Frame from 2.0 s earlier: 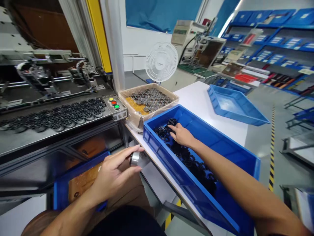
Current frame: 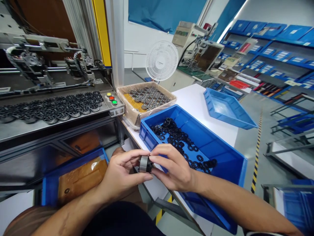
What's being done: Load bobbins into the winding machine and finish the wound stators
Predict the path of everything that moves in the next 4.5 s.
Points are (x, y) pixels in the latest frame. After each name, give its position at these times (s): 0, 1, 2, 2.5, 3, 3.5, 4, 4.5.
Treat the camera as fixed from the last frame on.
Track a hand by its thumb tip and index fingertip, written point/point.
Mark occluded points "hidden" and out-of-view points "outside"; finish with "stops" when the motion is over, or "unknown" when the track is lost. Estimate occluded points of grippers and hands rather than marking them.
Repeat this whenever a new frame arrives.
steel stator core with black insert: (144, 164) (145, 169) (25, 121) (31, 123) hidden hidden hidden hidden
left hand: (153, 180)/(151, 154) (152, 183)/(154, 157) (33, 122)/(29, 118) (40, 120)/(40, 117) outside outside outside outside
right hand: (153, 169)/(150, 159) (152, 177)/(148, 164) (157, 156)/(153, 142) unknown

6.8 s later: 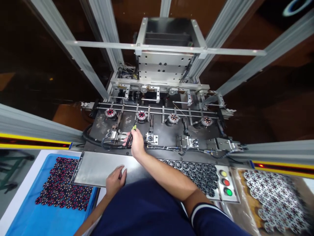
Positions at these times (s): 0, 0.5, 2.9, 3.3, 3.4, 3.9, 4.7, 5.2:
green and black cutting pliers: (133, 130) (135, 127) (208, 138) (208, 137) (208, 137) (202, 178) (134, 163) (134, 166)
left hand: (125, 171)/(124, 167) (125, 171)/(124, 167) (126, 172)/(123, 167) (125, 172)/(122, 167) (125, 172)/(122, 167) (125, 172)/(123, 167) (131, 178)/(130, 177) (124, 178)/(127, 174)
right hand: (131, 129)/(131, 130) (132, 125)/(131, 128) (213, 139)/(207, 137) (214, 138)/(208, 136) (214, 138)/(208, 136) (215, 192)/(201, 183) (132, 172)/(135, 161) (143, 161)/(144, 150)

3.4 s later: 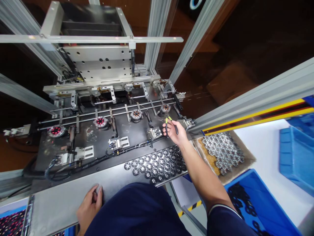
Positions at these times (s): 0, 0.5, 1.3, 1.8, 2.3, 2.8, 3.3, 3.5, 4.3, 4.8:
green and black cutting pliers: (168, 122) (165, 164) (109, 175) (110, 178) stops
red-wire wound stator: (57, 131) (57, 131) (57, 131) (57, 131) (57, 131) (55, 131) (58, 130) (57, 130) outside (68, 198)
red-wire wound stator: (101, 122) (101, 122) (101, 122) (101, 122) (101, 122) (102, 121) (104, 121) (104, 120) (105, 154) (90, 179)
left hand: (101, 190)/(96, 185) (101, 189)/(98, 185) (108, 193)/(108, 192) (99, 198)/(103, 191) (5, 150)/(10, 148) (59, 134)/(58, 126) (62, 132)/(62, 126) (62, 132)/(62, 126) (15, 170)/(25, 162) (80, 195)/(78, 190)
right hand: (172, 121)/(167, 121) (174, 173)/(164, 169) (108, 185)/(109, 172) (105, 173)/(105, 160) (96, 123)/(94, 117) (99, 126)/(95, 121) (99, 127)/(95, 121) (99, 127)/(95, 121) (93, 170)/(87, 169) (84, 198)/(78, 196)

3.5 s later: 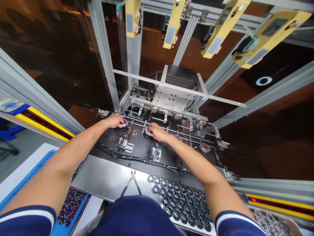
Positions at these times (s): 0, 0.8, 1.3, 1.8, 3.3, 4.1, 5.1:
red-wire wound stator: (123, 123) (109, 131) (106, 172) stops
red-wire wound stator: (149, 131) (145, 158) (115, 172) stops
copper-wire wound stator: (178, 138) (178, 138) (178, 138) (178, 138) (198, 154) (182, 172) (100, 180)
copper-wire wound stator: (205, 147) (205, 147) (205, 147) (204, 146) (202, 148) (206, 148) (109, 182)
left hand: (123, 125)/(124, 121) (111, 136)/(112, 134) (110, 177)/(110, 172) (159, 144)/(161, 139) (193, 157)/(197, 154) (175, 177)/(180, 162) (101, 186)/(97, 176)
right hand: (147, 134)/(146, 129) (146, 164)/(142, 160) (114, 181)/(112, 176) (207, 155)/(204, 151) (203, 150)/(201, 145) (203, 149)/(202, 146) (114, 188)/(111, 185)

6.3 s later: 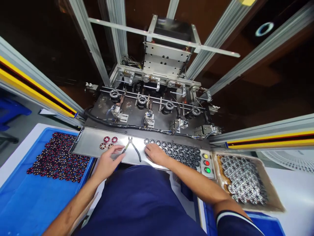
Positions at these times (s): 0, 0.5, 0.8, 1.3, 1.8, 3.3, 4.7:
unwound black and steel stator: (147, 149) (125, 152) (125, 149) (120, 157) (114, 89) (114, 94) (115, 94)
left hand: (125, 153)/(124, 146) (117, 149)/(124, 142) (120, 154)/(123, 142) (119, 163)/(124, 148) (96, 139)/(94, 135) (99, 139)/(97, 136) (121, 154)/(119, 149)
right hand: (145, 154)/(144, 153) (126, 156)/(123, 147) (127, 156)/(124, 148) (124, 161)/(119, 166) (112, 91)/(112, 90) (119, 98)/(114, 94) (144, 159)/(144, 157)

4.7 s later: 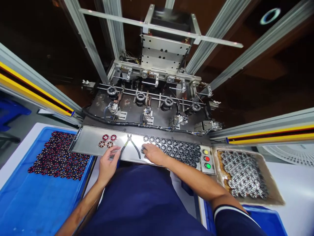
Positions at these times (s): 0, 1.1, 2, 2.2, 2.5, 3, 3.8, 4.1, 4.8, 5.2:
unwound black and steel stator: (144, 149) (131, 148) (141, 95) stops
unwound black and steel stator: hidden hidden hidden hidden hidden hidden (150, 153) (152, 155) (165, 144) (171, 101)
left hand: (120, 152)/(118, 147) (129, 151)/(133, 142) (121, 139)/(121, 138) (122, 137)/(122, 137) (123, 137)/(123, 137) (127, 147)/(128, 144) (152, 157)/(151, 154) (152, 159)/(149, 151) (152, 160)/(155, 150) (153, 155)/(157, 149)
right hand: (143, 156)/(143, 154) (137, 149)/(132, 157) (141, 97)/(141, 98) (139, 98)/(137, 96) (138, 98)/(139, 96) (149, 100)/(140, 99) (165, 151)/(161, 142) (155, 159)/(150, 150) (171, 144)/(166, 148) (172, 101)/(170, 104)

